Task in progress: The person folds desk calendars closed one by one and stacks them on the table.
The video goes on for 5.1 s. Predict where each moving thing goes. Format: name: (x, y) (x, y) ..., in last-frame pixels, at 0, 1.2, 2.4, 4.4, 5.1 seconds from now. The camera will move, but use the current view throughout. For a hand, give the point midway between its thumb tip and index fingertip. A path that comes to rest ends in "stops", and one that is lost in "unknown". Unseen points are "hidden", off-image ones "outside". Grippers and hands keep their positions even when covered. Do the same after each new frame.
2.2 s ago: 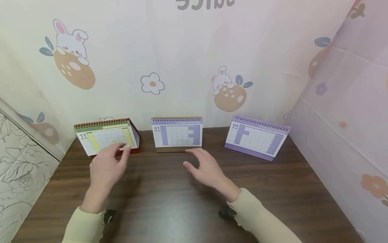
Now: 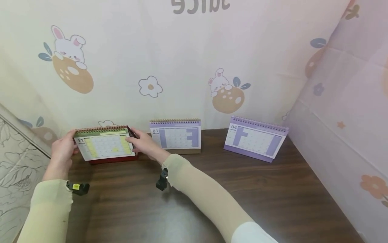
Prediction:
red desk calendar: (106, 145) (104, 148) (103, 149) (96, 150) (102, 150)
left hand: (80, 132) (77, 134) (73, 131) (67, 148) (78, 149)
right hand: (132, 133) (132, 136) (126, 127) (124, 141) (127, 145)

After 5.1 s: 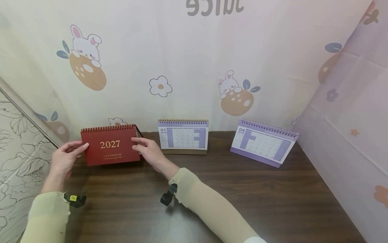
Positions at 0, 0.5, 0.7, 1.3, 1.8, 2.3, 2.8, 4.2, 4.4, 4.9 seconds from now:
red desk calendar: (112, 146) (112, 144) (113, 144) (113, 144) (113, 145) (111, 146) (109, 149) (140, 158) (150, 159) (176, 162)
left hand: (89, 144) (91, 141) (93, 140) (90, 138) (91, 139) (88, 141) (84, 143) (112, 152) (124, 152) (152, 156)
right hand: (136, 142) (140, 140) (141, 140) (143, 136) (142, 136) (140, 139) (138, 144) (174, 150) (185, 151) (211, 152)

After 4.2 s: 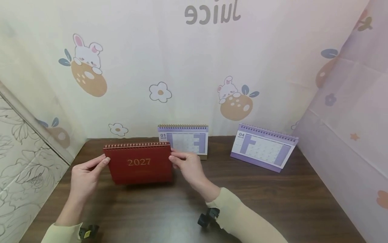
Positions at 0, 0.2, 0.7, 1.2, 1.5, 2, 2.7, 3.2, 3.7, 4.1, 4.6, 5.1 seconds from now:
red desk calendar: (139, 164) (150, 165) (176, 168) (192, 173) (193, 174) (193, 174) (193, 174) (193, 170) (193, 169) (192, 173) (191, 177) (191, 186)
left hand: (112, 158) (123, 158) (152, 162) (171, 166) (171, 170) (172, 181) (171, 183) (171, 178) (170, 177) (170, 179) (170, 175) (171, 180)
right hand: (173, 156) (185, 156) (211, 157) (226, 165) (226, 169) (226, 181) (225, 183) (227, 179) (227, 179) (226, 180) stops

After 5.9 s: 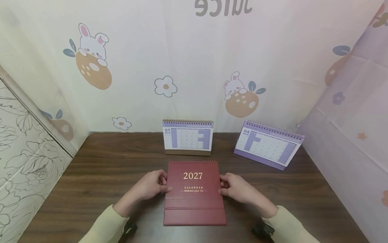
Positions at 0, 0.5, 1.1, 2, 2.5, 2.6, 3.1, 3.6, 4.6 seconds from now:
left hand: (175, 186) (175, 186) (171, 169) (167, 126) (170, 126) (171, 125) (169, 125) stops
right hand: (224, 189) (225, 189) (227, 174) (220, 133) (218, 131) (219, 130) (219, 129) (220, 128) (222, 124)

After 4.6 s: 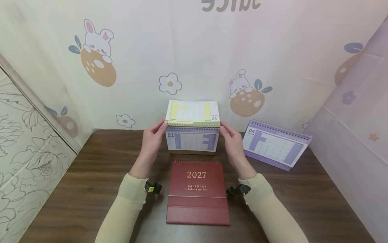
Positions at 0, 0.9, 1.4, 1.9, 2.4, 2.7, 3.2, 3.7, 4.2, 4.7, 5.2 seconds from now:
left hand: (171, 120) (171, 123) (171, 124) (171, 125) (172, 127) (172, 128) (173, 129) (176, 133) (177, 139) (176, 143) (181, 146)
right hand: (226, 123) (227, 126) (227, 127) (227, 128) (227, 128) (227, 128) (225, 129) (223, 134) (222, 140) (221, 145) (220, 146)

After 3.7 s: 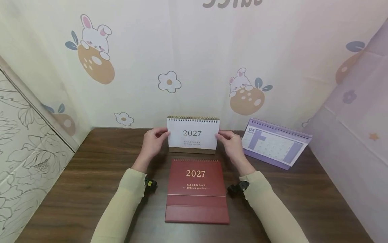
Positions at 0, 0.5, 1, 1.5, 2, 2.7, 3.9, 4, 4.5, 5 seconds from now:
white desk calendar with brown base: (193, 135) (193, 135) (193, 135) (193, 135) (193, 135) (193, 135) (195, 133) (196, 135) (196, 148) (196, 167)
left hand: (175, 131) (176, 137) (175, 142) (180, 145) (180, 154) (176, 138) (176, 137) (175, 139) (173, 152) (174, 166)
right hand: (222, 133) (221, 139) (220, 144) (219, 145) (222, 153) (223, 138) (225, 138) (226, 140) (229, 153) (230, 166)

